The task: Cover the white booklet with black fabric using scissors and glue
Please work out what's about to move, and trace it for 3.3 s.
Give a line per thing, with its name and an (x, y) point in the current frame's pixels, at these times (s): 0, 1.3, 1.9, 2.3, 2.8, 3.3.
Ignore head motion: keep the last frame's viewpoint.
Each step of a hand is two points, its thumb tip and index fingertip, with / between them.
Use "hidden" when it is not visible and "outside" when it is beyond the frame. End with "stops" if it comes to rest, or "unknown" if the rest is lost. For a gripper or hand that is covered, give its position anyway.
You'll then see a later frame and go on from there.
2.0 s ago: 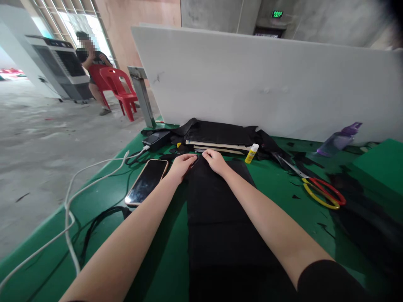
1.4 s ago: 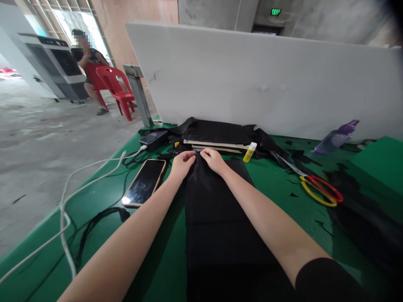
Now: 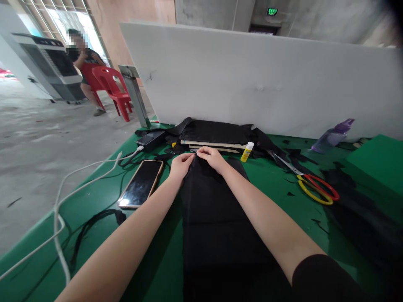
black fabric sheet: (222, 218) (223, 218) (227, 219) (229, 219) (231, 224) (233, 226)
white booklet: hidden hidden (191, 182) (191, 192) (191, 222) (192, 221)
left hand: (196, 156)/(196, 156) (199, 160)/(199, 158) (197, 161)/(194, 156) (205, 178)/(195, 170) (203, 190)/(192, 173) (198, 212)/(194, 191)
right hand: (198, 153)/(197, 155) (200, 152)/(196, 154) (195, 155)/(193, 155) (196, 155)/(194, 155) (195, 160)/(192, 161) (195, 161)/(192, 160)

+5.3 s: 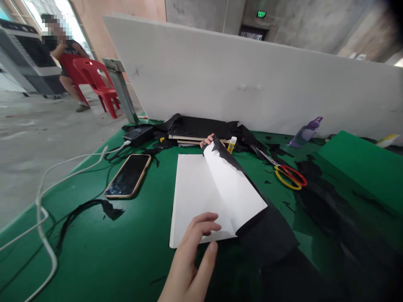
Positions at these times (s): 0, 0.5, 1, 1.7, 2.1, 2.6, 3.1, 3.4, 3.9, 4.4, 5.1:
black fabric sheet: hidden (213, 213) (210, 211) (206, 208) stops
left hand: (211, 240)/(221, 234) (209, 278)/(211, 219) (161, 190)/(175, 189) (174, 154)/(175, 150) (181, 148)/(177, 147) (176, 146)/(175, 145) (181, 149)/(178, 156) (182, 151)/(179, 153) (180, 152)/(180, 147) (180, 155)/(180, 153) (173, 150)/(173, 145)

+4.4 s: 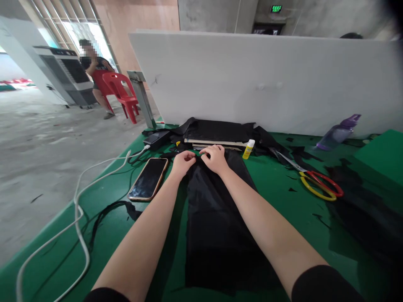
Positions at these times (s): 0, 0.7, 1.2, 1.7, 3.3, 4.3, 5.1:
left hand: (196, 159)/(196, 157) (189, 154)/(189, 149) (190, 160)/(191, 155) (190, 158)/(193, 154) (198, 154)/(195, 152) (202, 154)/(197, 160) (199, 159)/(198, 158)
right hand: (204, 155)/(200, 155) (208, 150)/(203, 142) (209, 157)/(205, 153) (210, 158)/(206, 154) (209, 152)/(202, 154) (210, 146)/(202, 141) (246, 168)/(239, 171)

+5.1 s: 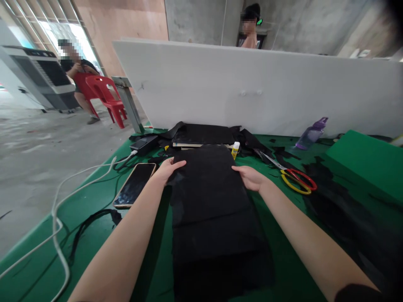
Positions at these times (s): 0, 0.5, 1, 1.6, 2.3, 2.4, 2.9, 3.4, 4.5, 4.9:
right hand: (231, 169)/(225, 172) (225, 170)/(234, 177) (231, 185)/(238, 187) (212, 182)/(213, 165) (207, 190)/(207, 171) (206, 188)/(207, 170) (196, 163)/(193, 158) stops

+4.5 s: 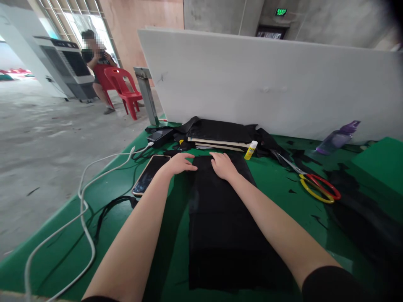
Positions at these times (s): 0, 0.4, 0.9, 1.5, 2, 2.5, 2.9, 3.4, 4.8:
white booklet: hidden hidden hidden hidden hidden (202, 169) (201, 162) (208, 178) hidden
left hand: (198, 169)/(194, 157) (193, 172)/(191, 155) (189, 168)/(190, 158) (200, 158)/(200, 158) (194, 159)/(198, 155) (196, 153)/(202, 156) (196, 148)/(202, 151) (195, 148)/(202, 148) (199, 150)/(198, 162)
right hand: (213, 159)/(210, 153) (213, 160)/(210, 153) (213, 160)/(210, 152) (212, 160)/(210, 149) (216, 157)/(212, 153) (232, 150)/(225, 146) (227, 150)/(223, 148) (225, 152)/(221, 152) (214, 157)/(213, 147)

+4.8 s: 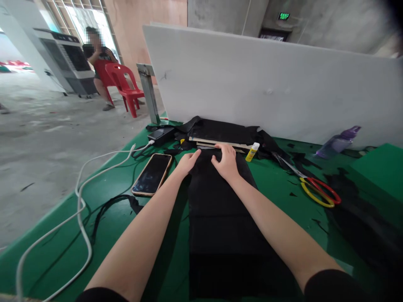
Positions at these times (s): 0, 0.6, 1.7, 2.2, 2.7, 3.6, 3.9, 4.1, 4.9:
left hand: (201, 150)/(200, 162) (202, 154)/(202, 157) (206, 157)/(207, 155) (205, 153)/(204, 156) (205, 156)/(204, 158) (220, 147)/(219, 145) (216, 155)/(215, 151) (212, 156)/(212, 154) (211, 155)/(213, 152)
right hand: (216, 157)/(215, 147) (215, 158)/(211, 154) (224, 153)/(220, 153) (219, 156)/(215, 153) (223, 157)/(218, 154) (222, 157)/(217, 155) (222, 157)/(216, 155) (221, 157)/(215, 155) (238, 168)/(234, 159)

